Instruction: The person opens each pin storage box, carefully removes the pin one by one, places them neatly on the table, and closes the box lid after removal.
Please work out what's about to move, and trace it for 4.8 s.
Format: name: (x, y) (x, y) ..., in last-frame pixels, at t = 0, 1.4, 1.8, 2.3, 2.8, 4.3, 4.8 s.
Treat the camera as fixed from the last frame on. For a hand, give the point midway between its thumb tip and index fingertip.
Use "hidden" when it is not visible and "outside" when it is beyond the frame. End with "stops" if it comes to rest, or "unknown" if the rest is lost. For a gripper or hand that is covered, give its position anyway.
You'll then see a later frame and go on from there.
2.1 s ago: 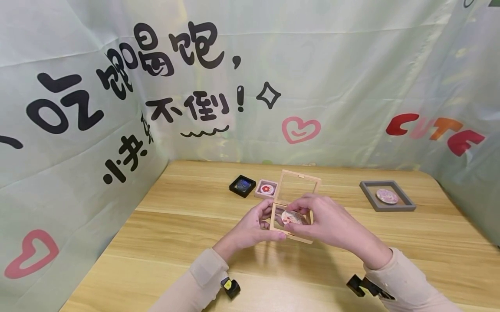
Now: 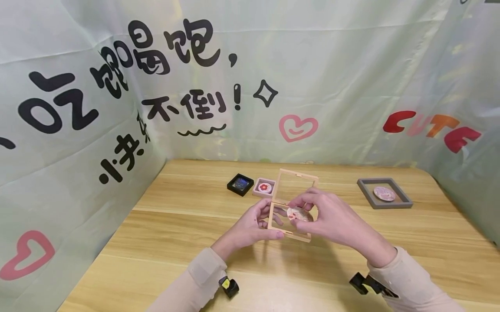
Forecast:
peach hinged frame box: (293, 209) (284, 202) (282, 200) stops
round cream and red pin badge: (297, 216) (318, 215) (325, 218) (330, 223) (332, 228) (329, 237) (328, 237)
left hand: (288, 219) (282, 214) (279, 212) stops
right hand: (297, 217) (315, 217) (319, 218) (326, 223) (328, 229) (326, 239) (326, 239)

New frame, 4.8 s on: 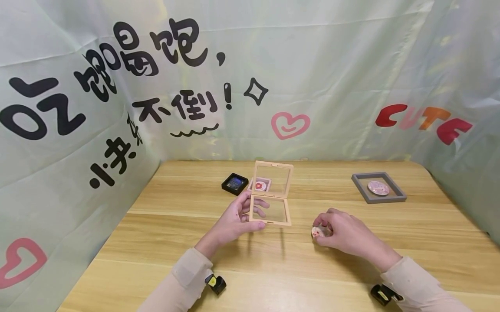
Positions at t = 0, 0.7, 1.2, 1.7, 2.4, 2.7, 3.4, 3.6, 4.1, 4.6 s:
peach hinged frame box: (271, 198) (272, 198) (273, 197) (275, 198) (280, 203) (282, 206) (283, 207) (282, 207) (281, 208) (279, 211)
left hand: (269, 210) (269, 210) (271, 208) (273, 209) (277, 217) (278, 219) (279, 221) (279, 220) stops
right hand: (319, 236) (318, 238) (319, 229) (315, 199) (303, 185) (302, 184) (302, 187) (301, 188) (301, 190) (301, 195)

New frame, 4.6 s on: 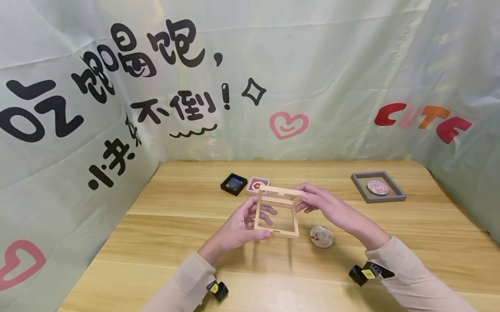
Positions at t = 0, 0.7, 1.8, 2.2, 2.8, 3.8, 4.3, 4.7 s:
left hand: (277, 217) (276, 216) (277, 216) (277, 213) (271, 203) (275, 204) stops
right hand: (298, 195) (298, 205) (296, 213) (297, 212) (297, 210) (301, 203) stops

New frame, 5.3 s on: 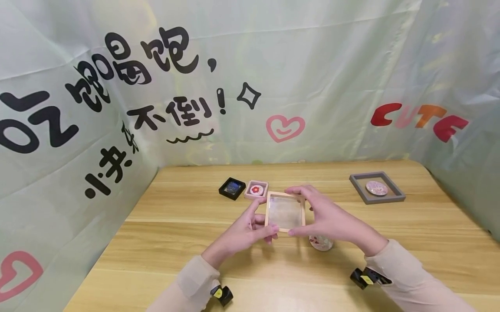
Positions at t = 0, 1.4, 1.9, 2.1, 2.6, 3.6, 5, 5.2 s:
peach hinged frame box: (285, 213) (301, 197) (307, 195) (309, 194) (315, 193) (319, 193) stops
right hand: (291, 213) (303, 198) (309, 195) (312, 194) (318, 193) (323, 194) (329, 194) (329, 194)

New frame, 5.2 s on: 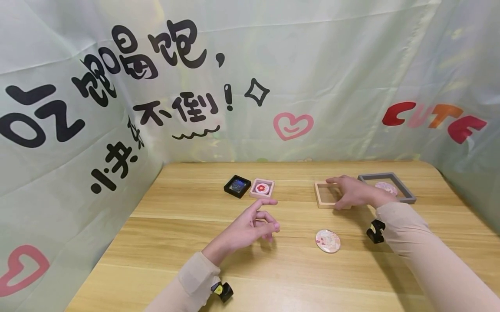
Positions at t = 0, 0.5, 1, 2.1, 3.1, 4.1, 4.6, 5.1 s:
left hand: (283, 215) (284, 213) (288, 212) (305, 215) (318, 207) (322, 195) (323, 191) (324, 186)
right hand: (337, 195) (338, 195) (341, 191) (390, 182) (390, 187) stops

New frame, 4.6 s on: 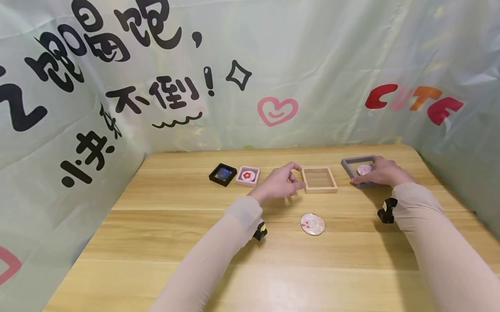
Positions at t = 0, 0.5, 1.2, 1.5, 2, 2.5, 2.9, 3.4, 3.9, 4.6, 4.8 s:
gray frame box with pink pin: (365, 171) (364, 171) (363, 170) (361, 167) (353, 163) (344, 162) (333, 160) (322, 161) (316, 165) (311, 169) (310, 170)
left hand: (308, 178) (310, 172) (309, 166) (310, 164) (309, 161) (308, 158) (305, 157) (304, 157) (301, 161) (296, 167) (296, 169)
right hand: (371, 169) (370, 171) (370, 168) (370, 164) (360, 160) (350, 158) (339, 157) (329, 158) (323, 162) (316, 168) (314, 170)

